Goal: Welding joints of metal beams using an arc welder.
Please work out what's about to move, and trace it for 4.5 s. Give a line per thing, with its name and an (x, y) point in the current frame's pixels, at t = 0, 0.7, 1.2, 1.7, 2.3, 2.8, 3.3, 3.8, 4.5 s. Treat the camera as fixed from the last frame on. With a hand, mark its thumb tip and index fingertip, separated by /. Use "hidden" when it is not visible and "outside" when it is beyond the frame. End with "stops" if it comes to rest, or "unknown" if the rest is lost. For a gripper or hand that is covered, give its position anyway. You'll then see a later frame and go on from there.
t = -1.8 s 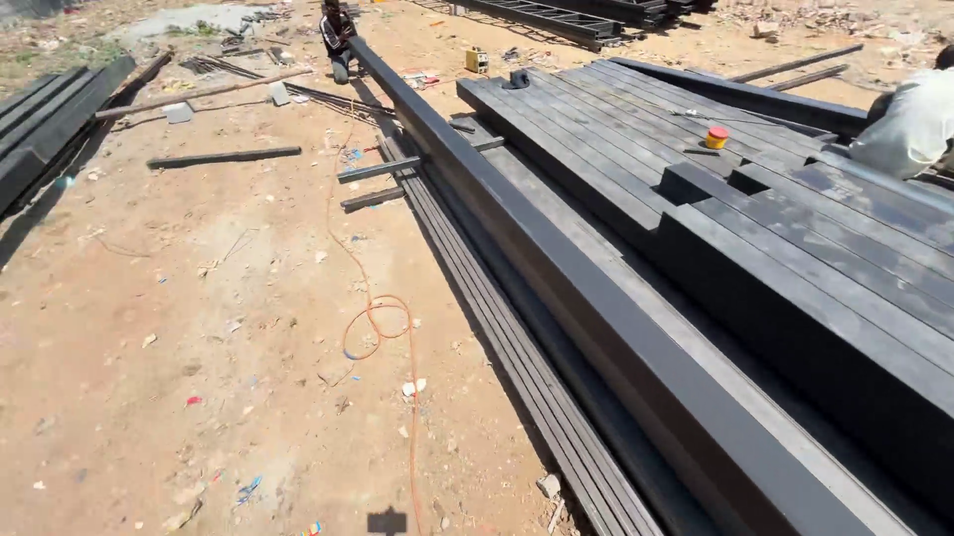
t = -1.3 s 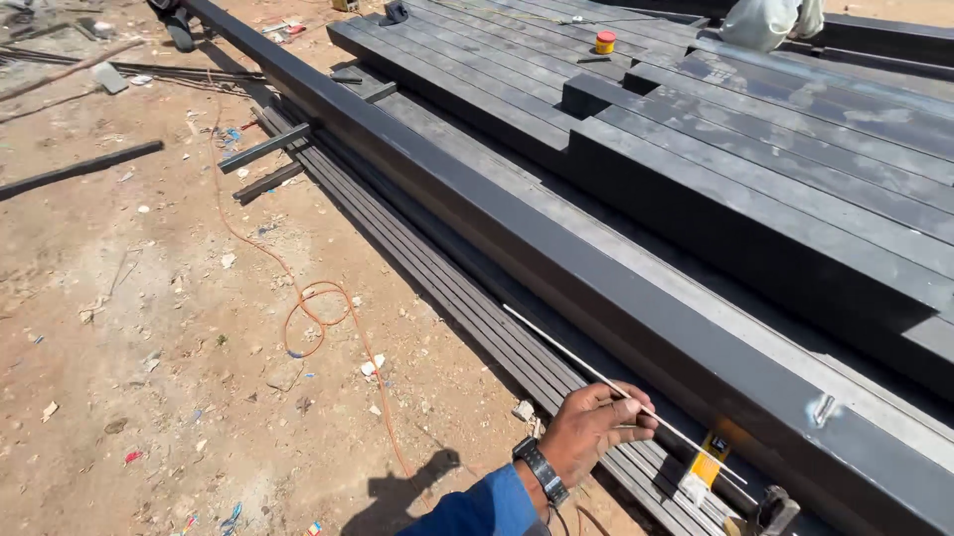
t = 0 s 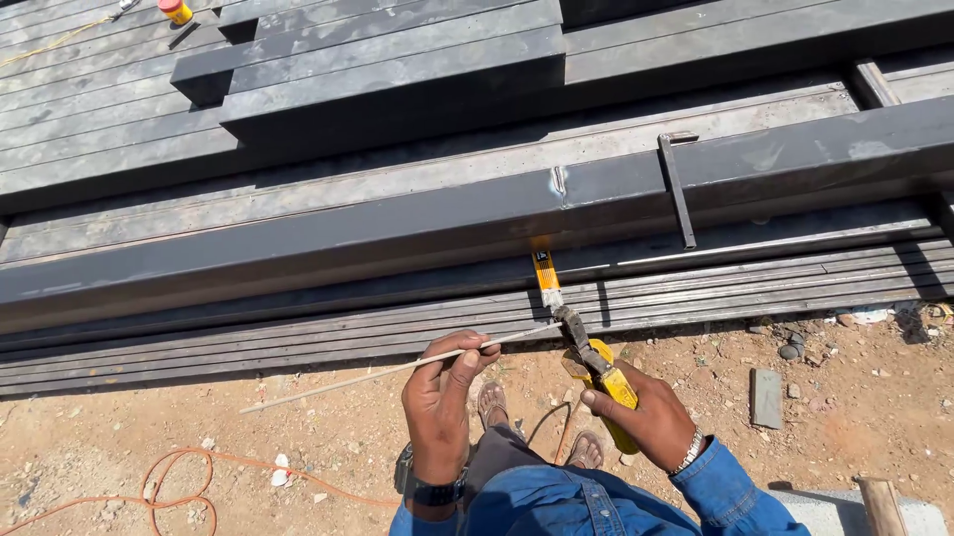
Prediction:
yellow electrode holder: (602, 381) (662, 417) (604, 420) (546, 359) (413, 388) (429, 412) (423, 426) (419, 429) (417, 462)
thin welding rod: (402, 366) (481, 348) (458, 308) (498, 215) (402, 304) (374, 335) (370, 352) hidden hidden
L-shaped metal bar: (675, 185) (675, 185) (675, 185) (675, 185) (698, 212) (618, 227) (585, 228) (571, 235) (635, 236)
left hand: (469, 354)/(479, 342) (457, 366)/(441, 359) (442, 306)/(415, 315) (477, 317)/(497, 320) (434, 402)/(446, 422) (454, 419)/(470, 439) (449, 437)/(464, 460) (447, 439)/(460, 459) (449, 473)/(464, 496)
right hand: (584, 394)/(596, 380) (672, 427)/(646, 397) (605, 418)/(592, 387) (531, 368)/(540, 347) (682, 267)/(716, 263) (605, 266)/(603, 277) (570, 269)/(569, 278) (561, 278)/(564, 288) (606, 272)/(601, 285)

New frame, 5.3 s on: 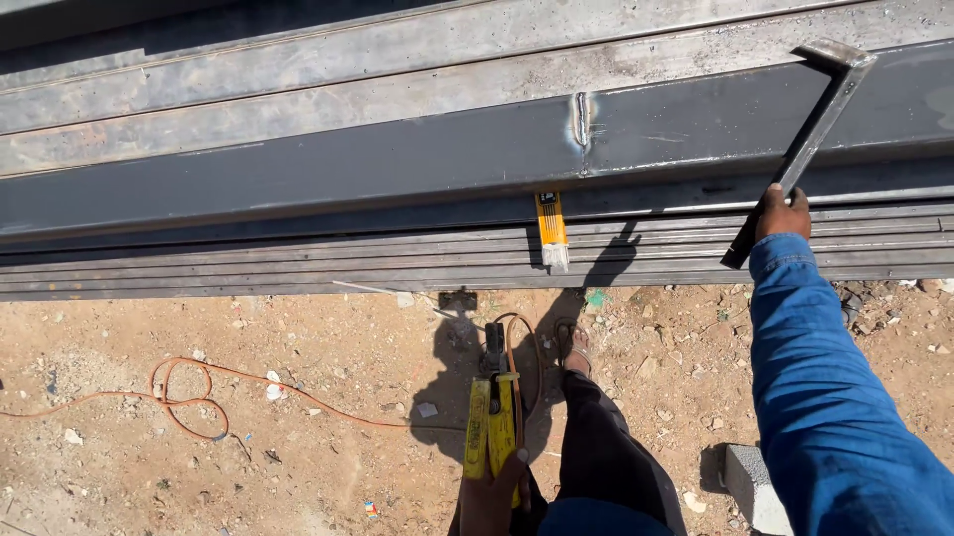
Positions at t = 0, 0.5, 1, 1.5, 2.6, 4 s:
yellow electrode holder: (493, 409) (624, 371) (679, 408) (671, 417) (648, 331) (640, 340)
thin welding rod: (400, 295) (562, 205) (719, 226) (686, 230) (618, 188) (611, 199)
L-shaped metal bar: (802, 150) (520, 286) stops
left hand: (522, 450)/(511, 449) (622, 437)/(612, 428) (524, 400)/(528, 395) (547, 387)/(570, 379) (616, 358)/(648, 328) (609, 367)/(641, 340)
right hand: (774, 185)/(793, 186) (619, 405)/(589, 375) (637, 425)/(674, 392) (631, 430)/(671, 403) (598, 361)/(655, 318) (595, 371)/(651, 331)

